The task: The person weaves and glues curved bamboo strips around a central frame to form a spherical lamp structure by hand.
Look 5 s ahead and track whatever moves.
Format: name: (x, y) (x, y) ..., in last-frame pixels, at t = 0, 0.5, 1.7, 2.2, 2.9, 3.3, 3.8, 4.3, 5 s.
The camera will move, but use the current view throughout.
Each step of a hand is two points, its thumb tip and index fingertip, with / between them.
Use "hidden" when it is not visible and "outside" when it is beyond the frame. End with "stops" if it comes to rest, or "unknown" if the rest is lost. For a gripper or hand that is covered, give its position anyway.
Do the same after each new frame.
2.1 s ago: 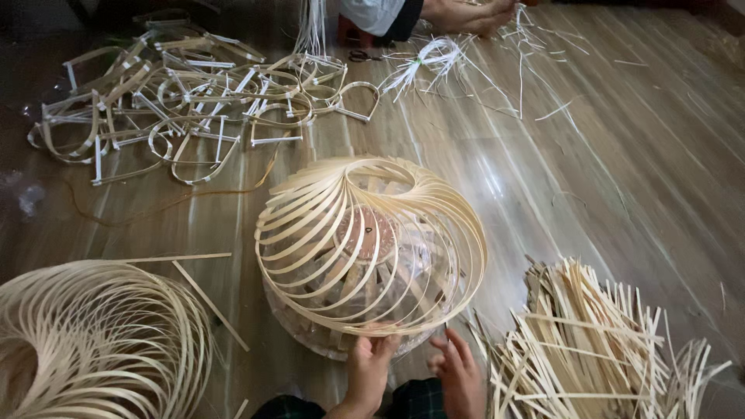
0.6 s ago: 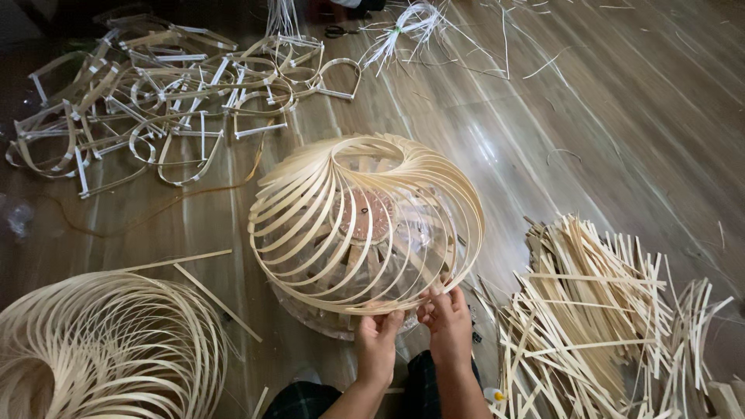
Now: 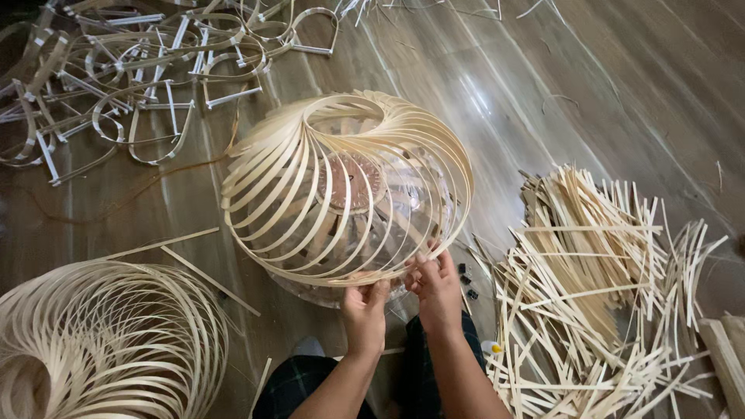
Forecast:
right hand: (421, 256)/(426, 239) (424, 254)/(422, 239) (417, 253)/(415, 240) (415, 254)/(416, 239) (418, 253)/(414, 240) (416, 255)/(417, 240) (419, 257)/(416, 243) (412, 261)/(412, 243) (401, 272)/(403, 248)

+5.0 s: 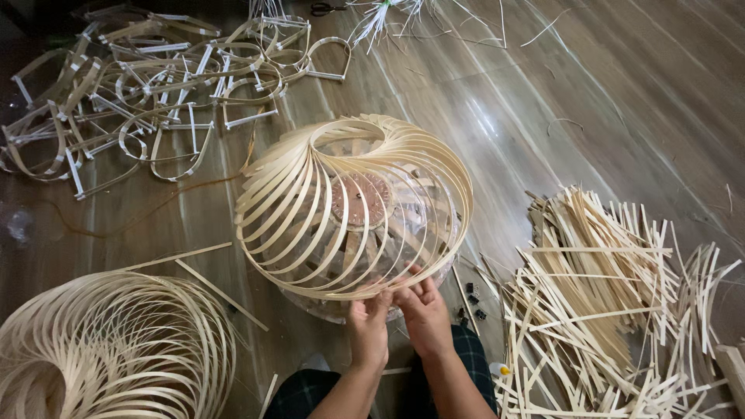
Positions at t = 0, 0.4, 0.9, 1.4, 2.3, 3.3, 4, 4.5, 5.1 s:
right hand: (403, 289)/(406, 264) (402, 288)/(406, 273) (404, 286)/(409, 265) (419, 274)/(413, 261) (417, 273)/(410, 261) (426, 272)/(411, 265) (415, 268)/(410, 257) stops

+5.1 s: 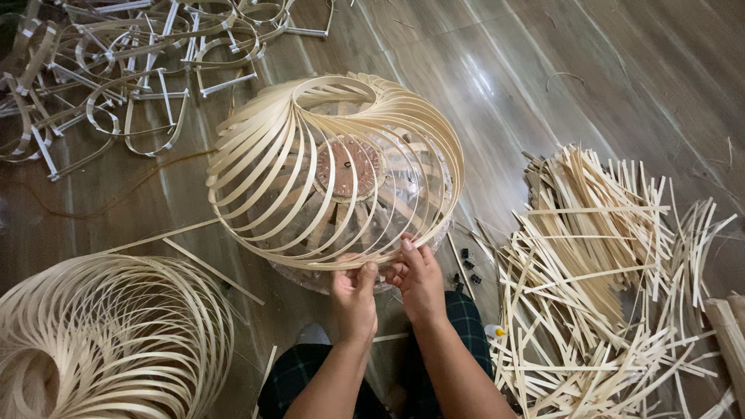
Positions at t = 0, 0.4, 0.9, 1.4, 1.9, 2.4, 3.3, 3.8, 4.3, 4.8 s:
spiral bamboo lampshade frame: (335, 171) (336, 172) (337, 172) (337, 174) (336, 172) (341, 176) (338, 172) (338, 172) (338, 178) (343, 187)
left hand: (371, 264)/(363, 254) (370, 264)/(363, 256) (371, 263)/(366, 255) (372, 265)/(368, 256) (370, 267)/(366, 259) (379, 267)/(367, 253) (371, 262)/(358, 252) (372, 265)/(360, 256) (364, 269)/(351, 262) (364, 274)/(352, 266)
right hand: (408, 242)/(401, 235) (415, 261)/(406, 257) (406, 262)/(406, 244) (404, 257)/(403, 243) (404, 262)/(402, 245) (404, 263)/(404, 243) (398, 264)/(398, 245) (465, 285)/(467, 269) (495, 340)/(504, 336) (491, 313)/(502, 312)

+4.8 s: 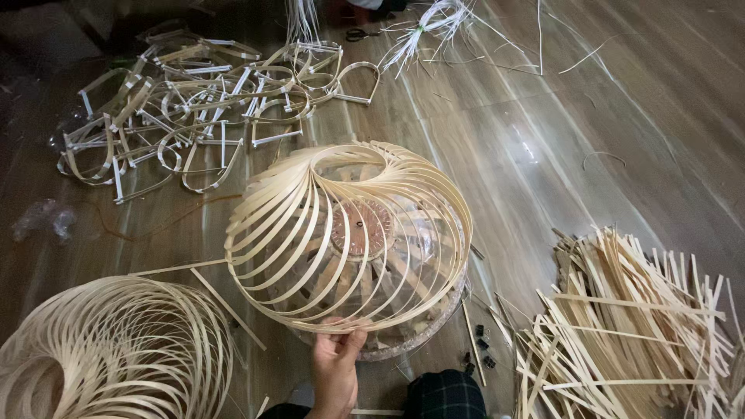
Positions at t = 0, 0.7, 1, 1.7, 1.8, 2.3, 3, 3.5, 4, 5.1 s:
small glue bottle with yellow nozzle: (486, 410) (444, 381) (430, 382) (411, 382) (411, 381) (451, 372) (507, 417) outside stops
left hand: (358, 330)/(348, 319) (371, 333)/(360, 322) (372, 331)/(359, 323) (373, 332)/(361, 323) (374, 333)/(361, 324) (372, 332)/(361, 323) (369, 338)/(359, 327) (373, 338)/(361, 328) (377, 338)/(366, 331) (375, 333)/(377, 324)
right hand: (501, 388)/(514, 389) (445, 390)/(455, 354) (435, 380)/(446, 351) (428, 375)/(437, 350) (428, 373)/(437, 350) (467, 369)/(467, 348) (495, 393)/(511, 387) (499, 379)/(514, 374) (434, 323)/(422, 311) (413, 311)/(414, 297)

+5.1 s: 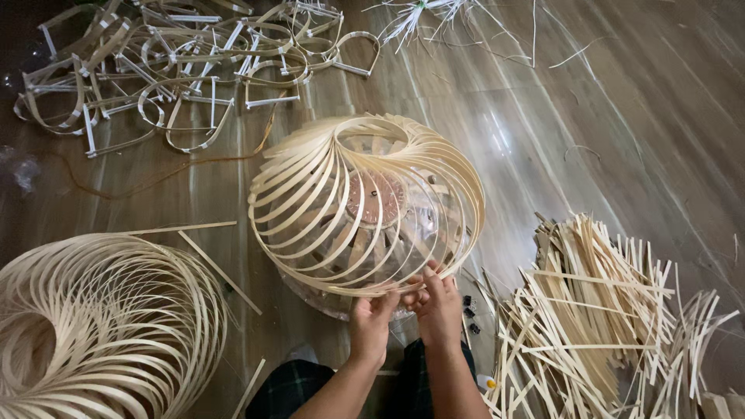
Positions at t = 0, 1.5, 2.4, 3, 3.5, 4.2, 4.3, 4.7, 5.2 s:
right hand: (430, 272)/(427, 261) (434, 268)/(431, 257) (429, 271)/(432, 260) (423, 273)/(428, 261) (426, 273)/(430, 262) (423, 293)/(429, 278) (417, 291)/(422, 275) (413, 291)/(414, 284) (412, 292)/(414, 286)

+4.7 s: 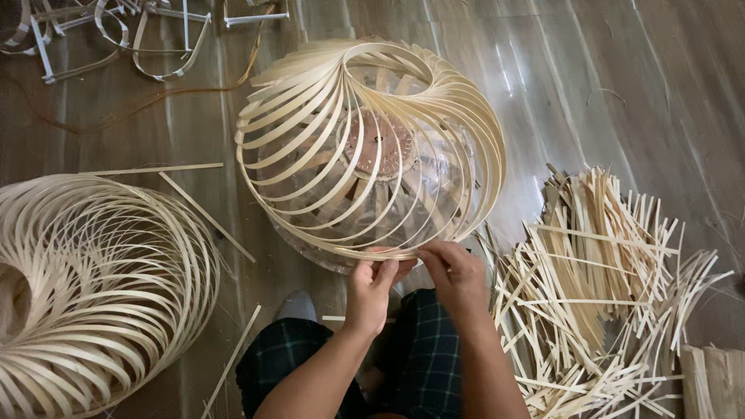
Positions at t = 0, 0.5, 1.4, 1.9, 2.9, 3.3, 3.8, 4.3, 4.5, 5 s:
spiral bamboo lampshade frame: (370, 149) (370, 148) (378, 144) (386, 145) (397, 148) (393, 146) stops
left hand: (393, 257)/(398, 249) (393, 258)/(396, 251) (390, 257)/(390, 249) (391, 256)/(395, 246) (380, 252)/(382, 241) (385, 251)/(389, 243) (386, 253)/(387, 242) (383, 253)/(383, 243) (384, 254)/(382, 244) (389, 261)/(386, 238)
right hand: (423, 252)/(425, 244) (422, 253)/(425, 247) (430, 252)/(440, 230) (436, 247)/(444, 228) (412, 252)/(416, 236) (414, 257)/(417, 242) (431, 254)/(436, 237) (430, 263)/(440, 240) (444, 257)/(456, 239) (467, 236)/(452, 222)

